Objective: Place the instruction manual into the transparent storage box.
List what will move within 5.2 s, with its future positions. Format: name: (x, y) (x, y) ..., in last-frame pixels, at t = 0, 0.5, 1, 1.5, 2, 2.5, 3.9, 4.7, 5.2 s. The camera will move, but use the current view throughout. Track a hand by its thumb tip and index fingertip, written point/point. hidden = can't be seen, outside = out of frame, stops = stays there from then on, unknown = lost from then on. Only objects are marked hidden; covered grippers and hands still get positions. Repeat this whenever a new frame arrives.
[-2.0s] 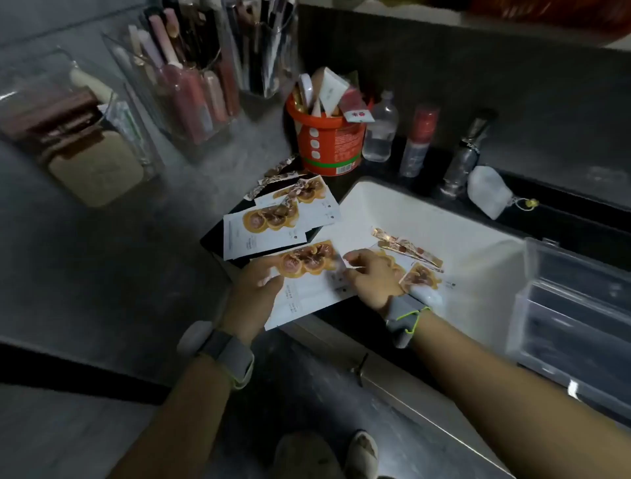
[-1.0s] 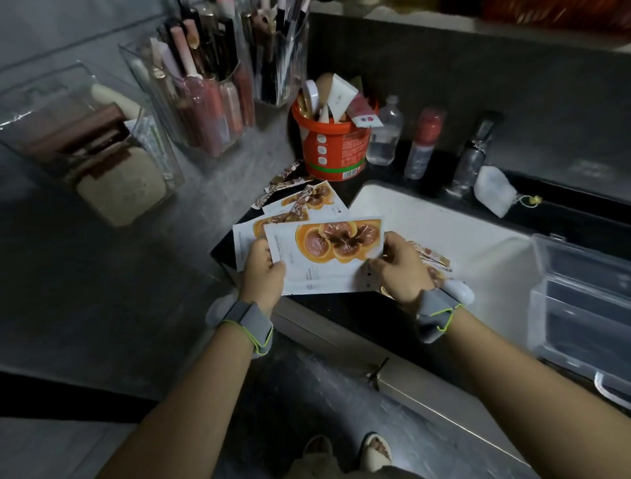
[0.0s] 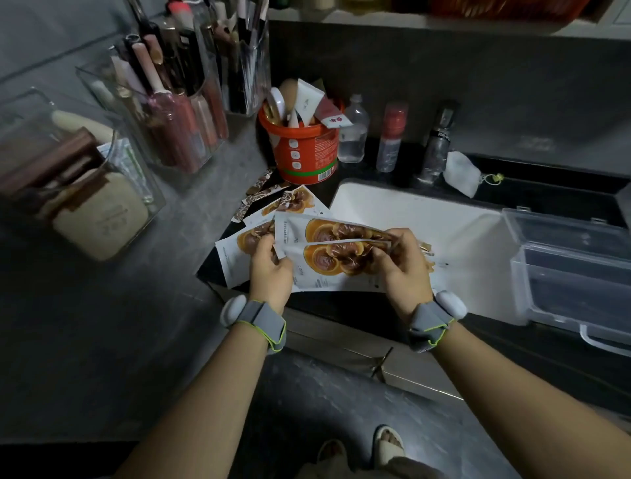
white and orange printed packets (first stack): (333, 257) (336, 273) (369, 269) (483, 262) (531, 280) (526, 290) (511, 288) (551, 302) (551, 302)
left hand: (284, 261)/(295, 236) (291, 276)/(292, 263) (326, 260)/(325, 269) (454, 259)/(470, 250) (534, 275)/(534, 257) (537, 287)/(537, 273) (549, 294)/(534, 288) (383, 246)/(385, 231) (297, 260)/(290, 232)
right hand: (375, 249)/(378, 240) (369, 277)/(370, 262) (413, 278)/(414, 271) (578, 278)/(582, 265) outside outside/(630, 302) (595, 302)/(570, 291) (398, 235)/(389, 229) (323, 227)/(320, 216)

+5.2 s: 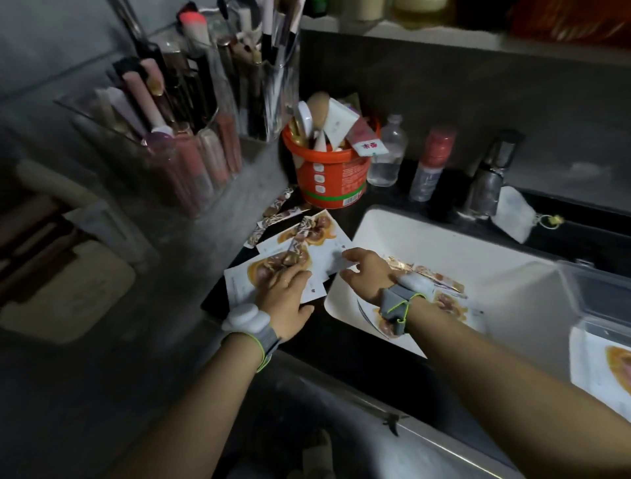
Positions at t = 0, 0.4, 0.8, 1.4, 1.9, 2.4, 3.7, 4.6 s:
white and orange printed packets (second stack): (271, 279) (272, 277) (278, 267) (300, 267) (304, 260) (305, 274) (294, 251) (303, 272)
left hand: (312, 303)/(307, 268) (304, 301)/(302, 256) (312, 283)/(303, 251) (297, 247)/(292, 230) (292, 260)/(277, 240) (289, 267)/(263, 233) (258, 257)/(257, 240) (260, 268)/(264, 255)
right hand: (344, 270)/(342, 253) (322, 272)/(323, 266) (313, 264)/(322, 270) (337, 255)/(336, 252) (328, 245)/(350, 242) (335, 271)/(333, 264) (324, 255)/(329, 240) (344, 278)/(345, 271)

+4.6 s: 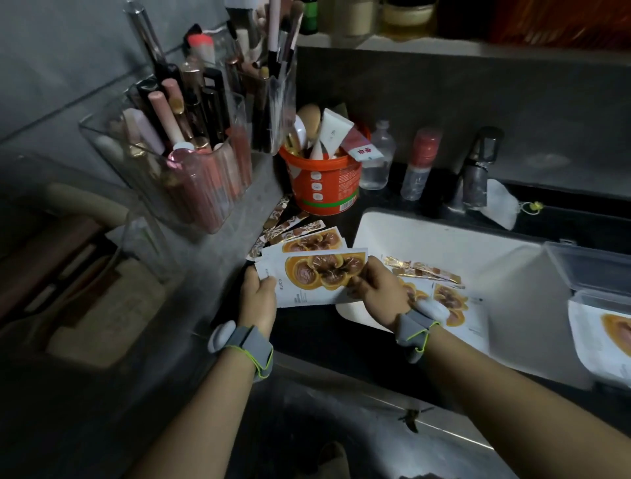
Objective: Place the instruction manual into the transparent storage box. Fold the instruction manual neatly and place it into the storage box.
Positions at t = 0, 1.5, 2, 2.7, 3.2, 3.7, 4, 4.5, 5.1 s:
white and orange printed packets (second stack): (313, 278) (612, 334) (602, 339) (597, 340) (614, 346) stops
white and orange printed packets (third stack): (311, 247) (311, 247) (311, 247) (311, 247) (311, 247) (311, 247) (311, 247) (311, 262) (313, 271)
left hand: (271, 278)/(273, 265) (593, 329)/(600, 302) (622, 347)/outside outside/(626, 326) (617, 337)/(615, 295) (448, 305)/(442, 264) (375, 298)/(365, 263) (313, 289)/(303, 258) (286, 267)/(265, 259)
right hand: (355, 279)/(354, 272) outside outside outside/(628, 331) (627, 334)/(605, 313) (458, 295)/(446, 280) (386, 279)/(381, 267) (343, 245)/(346, 244) (354, 268)/(351, 268)

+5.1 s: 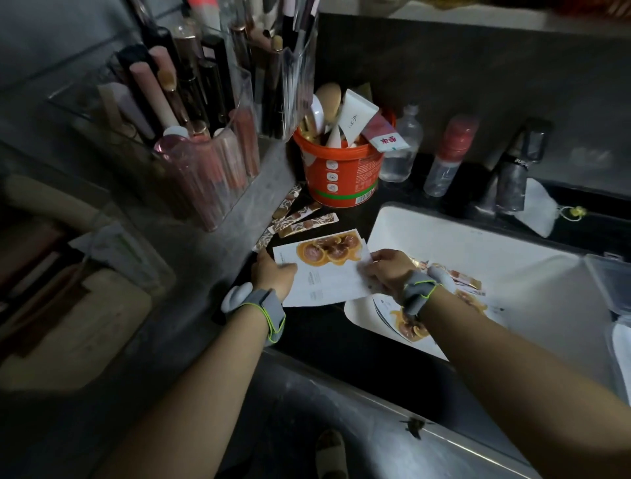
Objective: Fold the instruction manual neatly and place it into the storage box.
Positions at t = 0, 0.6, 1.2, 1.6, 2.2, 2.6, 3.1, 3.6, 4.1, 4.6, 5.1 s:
white and orange printed packets (third stack): (322, 269) (315, 253) (342, 254) (465, 269) outside outside outside outside outside outside outside
left hand: (294, 264)/(272, 252) (274, 260)/(267, 240) (303, 246)/(305, 239) (422, 259)/(416, 234) (595, 315)/(604, 290) outside outside outside outside (586, 349)/(582, 303) (456, 323)/(462, 286)
right hand: (366, 269)/(363, 269) (355, 255)/(347, 237) (385, 258)/(386, 247) (523, 283)/(524, 265) outside outside outside outside outside outside/(623, 330) (502, 333)/(501, 314)

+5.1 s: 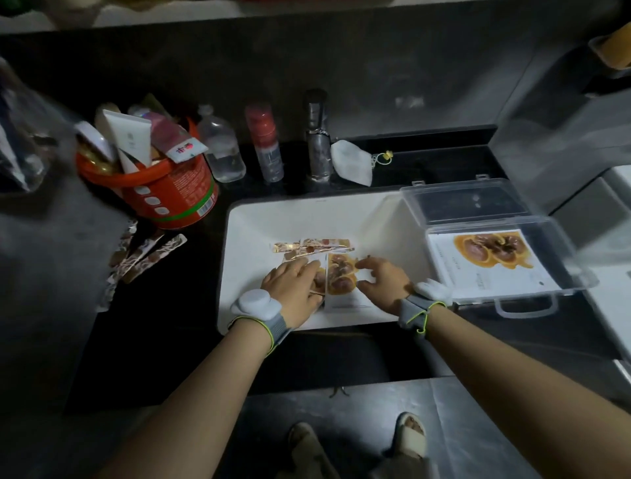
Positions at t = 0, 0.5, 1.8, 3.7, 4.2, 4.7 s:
white and orange printed packets (fourth stack): (345, 281) (344, 275) (312, 277) (288, 252) (273, 261) (271, 265)
white and orange printed packet: (297, 304) (297, 304) (297, 304) (297, 304) (304, 294) (310, 285)
left hand: (319, 291)/(317, 255) (300, 291)/(292, 261) (294, 299)/(288, 287) (267, 260)/(268, 251) (244, 269)/(249, 263) (244, 272)/(247, 268)
right hand: (357, 281)/(355, 264) (350, 278)/(354, 266) (330, 276)/(333, 269) (334, 248)/(327, 248) unknown

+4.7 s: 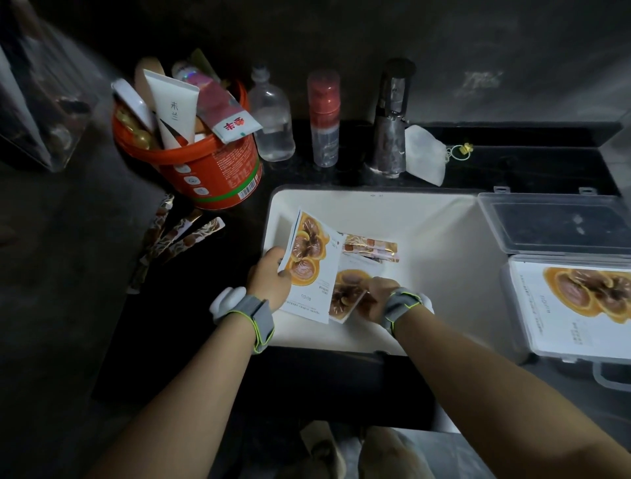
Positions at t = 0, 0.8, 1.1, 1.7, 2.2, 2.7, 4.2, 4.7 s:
white and orange printed packets (fourth stack): (312, 266) (281, 238) (288, 257) (392, 308) (405, 310) (427, 340) (440, 352) (525, 316)
white and orange printed packet: (350, 289) (359, 285) (388, 286) (411, 326) (448, 360) (446, 383) (456, 385) (559, 358)
left hand: (282, 269)/(285, 265) (254, 245)/(258, 234) (263, 265)/(268, 253) (356, 302)/(378, 302) (405, 370)/(382, 334) (391, 379)/(387, 345) (379, 350)/(367, 308) (449, 318)/(460, 293)
right hand: (358, 287)/(353, 289) (386, 279)/(378, 278) (419, 285)/(413, 280) (422, 314)/(416, 306) (457, 354)/(484, 325) (482, 381)/(539, 304) (507, 387)/(505, 364) (607, 350)/(607, 316)

